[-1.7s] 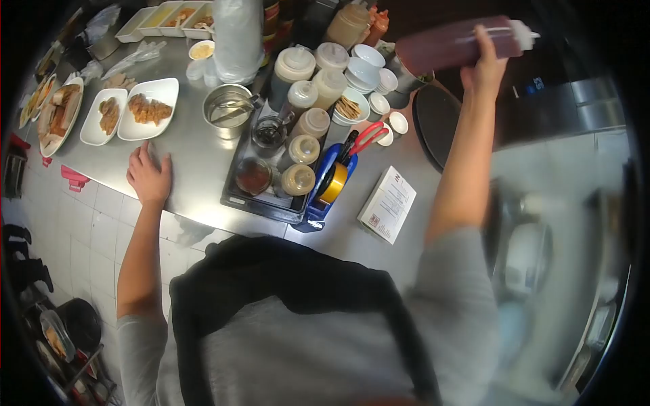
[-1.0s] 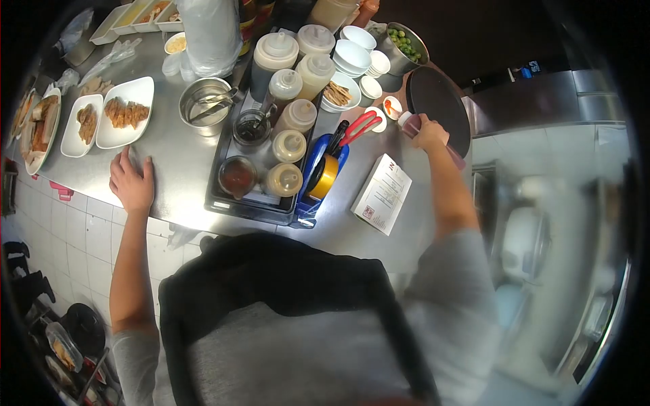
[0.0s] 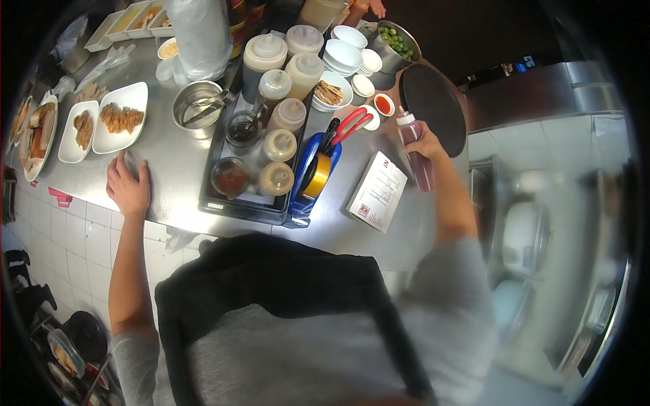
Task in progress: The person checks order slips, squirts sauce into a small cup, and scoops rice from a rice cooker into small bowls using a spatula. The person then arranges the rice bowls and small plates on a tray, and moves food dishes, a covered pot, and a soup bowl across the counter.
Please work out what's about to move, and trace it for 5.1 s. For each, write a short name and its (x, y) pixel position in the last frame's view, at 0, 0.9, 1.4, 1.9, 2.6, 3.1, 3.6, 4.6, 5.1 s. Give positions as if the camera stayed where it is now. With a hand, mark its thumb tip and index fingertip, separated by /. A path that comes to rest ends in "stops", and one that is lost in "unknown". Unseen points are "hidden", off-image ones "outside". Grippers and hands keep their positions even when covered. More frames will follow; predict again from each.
red sauce squeeze bottle: (416, 152) (423, 142) (418, 144) (457, 68) outside outside (289, 9) stops
white square plate with short pile of meat: (79, 131) (79, 131) (79, 131) (79, 131) (79, 131) (77, 133) (74, 135) (64, 214) (163, 260)
white square plate with long row of meat: (120, 118) (120, 118) (120, 118) (120, 118) (120, 118) (120, 118) (120, 118) (128, 214) (386, 247)
right hand: (408, 150)/(414, 123) (413, 145)/(406, 121) (409, 152)/(406, 125) (481, 65)/(481, 49) outside outside (136, 137)/(153, 126) (174, 238)/(165, 192) (407, 271)/(413, 239)

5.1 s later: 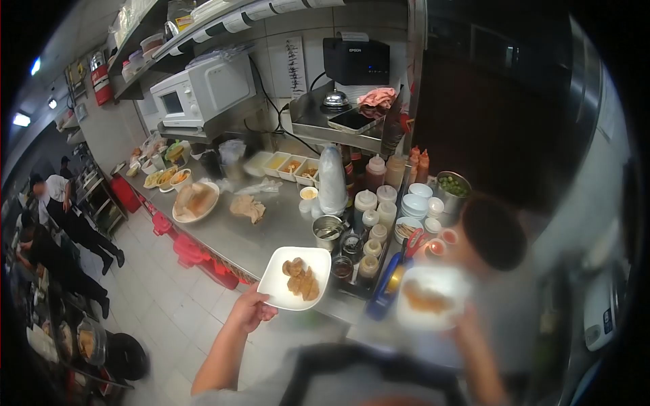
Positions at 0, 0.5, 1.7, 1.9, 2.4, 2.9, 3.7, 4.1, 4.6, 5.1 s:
white square plate with short pile of meat: (296, 278) (252, 254) (479, 336) (485, 329) (489, 322) stops
white square plate with long row of meat: (432, 298) (297, 286) (517, 356) (519, 345) (518, 329) stops
small white bowl: (419, 191) (419, 191) (419, 191) (419, 191) (419, 191) (421, 192) (560, 387) (575, 373) (579, 367) hidden
left hand: (266, 296)/(272, 283) (237, 275)/(238, 266) (465, 345)/(466, 331) (479, 339)/(471, 326) (430, 214)/(425, 205) (420, 196)/(417, 190) (563, 386)/(574, 379) (580, 365)/(581, 363) (583, 357)/(584, 354) unknown
right hand: (450, 317)/(454, 297) (321, 303)/(318, 284) (518, 374)/(524, 367) (523, 360)/(528, 353) (532, 345)/(529, 346) (520, 382)/(520, 381) (556, 396)/(561, 385) unknown

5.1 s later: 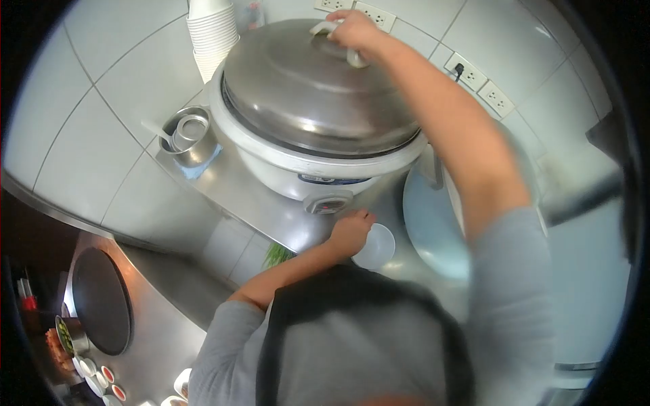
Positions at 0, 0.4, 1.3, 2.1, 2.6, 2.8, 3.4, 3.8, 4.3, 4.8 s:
small white bowl: (373, 246) (380, 247) (382, 249) (344, 266) (238, 268) (224, 273) (212, 272) (219, 277) stops
steel rice cooker lid with white handle: (320, 86) (472, 76) (317, 88) stops
steel rice cooker lid with pale blue handle: (503, 198) (503, 198) hidden (506, 202) (423, 89) (365, 73) (356, 47) stops
white plastic rice spatula: (158, 132) (158, 132) (158, 132) (158, 132) (158, 132) (158, 132) (158, 132) (155, 130) (169, 136) (167, 122)
left hand: (367, 229)/(369, 223) (369, 233)/(371, 225) (372, 237)/(374, 228) (336, 250)/(341, 246) (215, 265)/(234, 252) (194, 275)/(217, 257) (189, 281)/(199, 264) (198, 284)/(208, 268) (196, 282)/(208, 266) (194, 280)/(207, 264)
right hand: (327, 35)/(325, 21) (498, 31)/(493, 11) (320, 39)/(318, 25) (536, 180)/(543, 169) (465, 44)/(462, 26) (380, 34)/(381, 22) (224, 33)/(230, 21) (147, 139)/(143, 117) (164, 129)/(168, 128) (170, 97)/(173, 95)

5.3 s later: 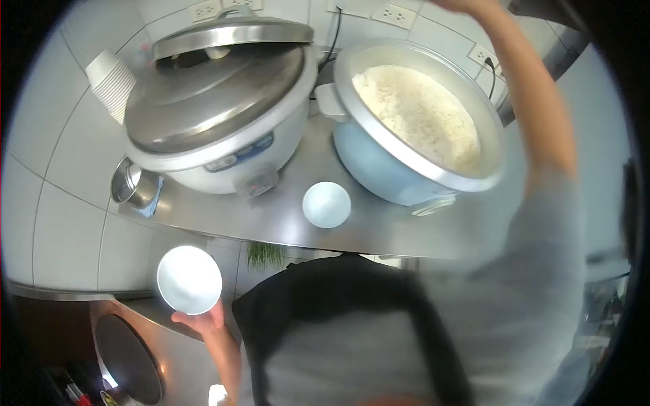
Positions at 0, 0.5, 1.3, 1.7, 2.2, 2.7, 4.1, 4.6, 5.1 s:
small white bowl: (190, 280) (348, 172) (397, 90) (396, 92) (402, 83) (449, 87) (375, 57) (381, 65) (408, 71)
white plastic rice spatula: (237, 99) (404, 66) (396, 78) (429, 127) (446, 140) (457, 66) (397, 68) (389, 122) (455, 55)
left hand: (170, 318)/(174, 272) (350, 213)/(311, 162) (429, 112)/(366, 67) (430, 111)/(369, 67) (437, 105)/(379, 57) (443, 54)/(444, 67) (365, 46)/(357, 36) (393, 70)/(348, 42) (390, 41)/(400, 49)
right hand: outside (419, 64)/(421, 64) (407, 75)/(410, 75) (441, 127)/(446, 125) (462, 143)/(463, 143) (475, 75)/(478, 71) (423, 67)/(417, 62) (404, 114)/(402, 114) (485, 82)/(477, 71)

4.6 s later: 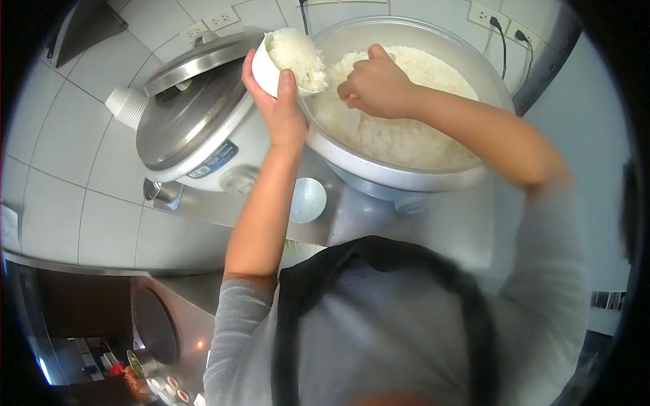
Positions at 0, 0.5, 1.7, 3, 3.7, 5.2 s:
small white bowl: (287, 65) (341, 60) (428, 66) (425, 95) (448, 108) (235, 336)
white plastic rice spatula: (348, 114) (407, 18) (411, 69) (441, 57) (425, 69) (236, 267)
left hand: (288, 69)/(255, 53) (284, 37)/(323, 34) (340, 37)/(368, 25) (333, 54)/(398, 60) (357, 59)/(411, 65) (208, 262)/(229, 226)
right hand: (356, 104)/(356, 103) (447, 42)/(438, 30) (432, 104)/(426, 72) (486, 85)/(478, 75) (474, 81)/(457, 69) (297, 259)/(262, 259)

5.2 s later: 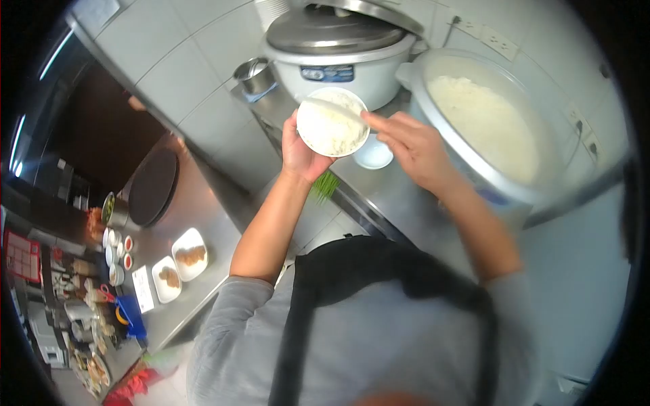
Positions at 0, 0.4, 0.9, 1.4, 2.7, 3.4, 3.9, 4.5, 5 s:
small white bowl: (333, 122) (246, 179) (206, 205) (195, 214) (189, 222) (157, 229) stops
small white bowl: (374, 152) (374, 152) (374, 152) (374, 152) (374, 152) (374, 152) (374, 152) (348, 148) (368, 82)
white plastic rice spatula: (340, 112) (247, 142) (193, 208) (178, 215) (170, 215) (258, 113) (417, 100) (529, 121) (507, 147)
left hand: (300, 111)/(335, 101) (214, 171)/(235, 159) (180, 202)/(197, 188) (173, 206)/(190, 193) (166, 218)/(178, 203) (143, 237)/(150, 223) (216, 166)/(218, 164) (343, 157)/(348, 148) (333, 72)/(360, 70)
right hand: (384, 140)/(369, 115) (281, 170)/(272, 150) (222, 216)/(206, 205) (206, 218)/(190, 209) (195, 219)/(180, 210) (265, 149)/(271, 129) (483, 90)/(491, 72) (539, 118)/(541, 122) (523, 142)/(528, 143)

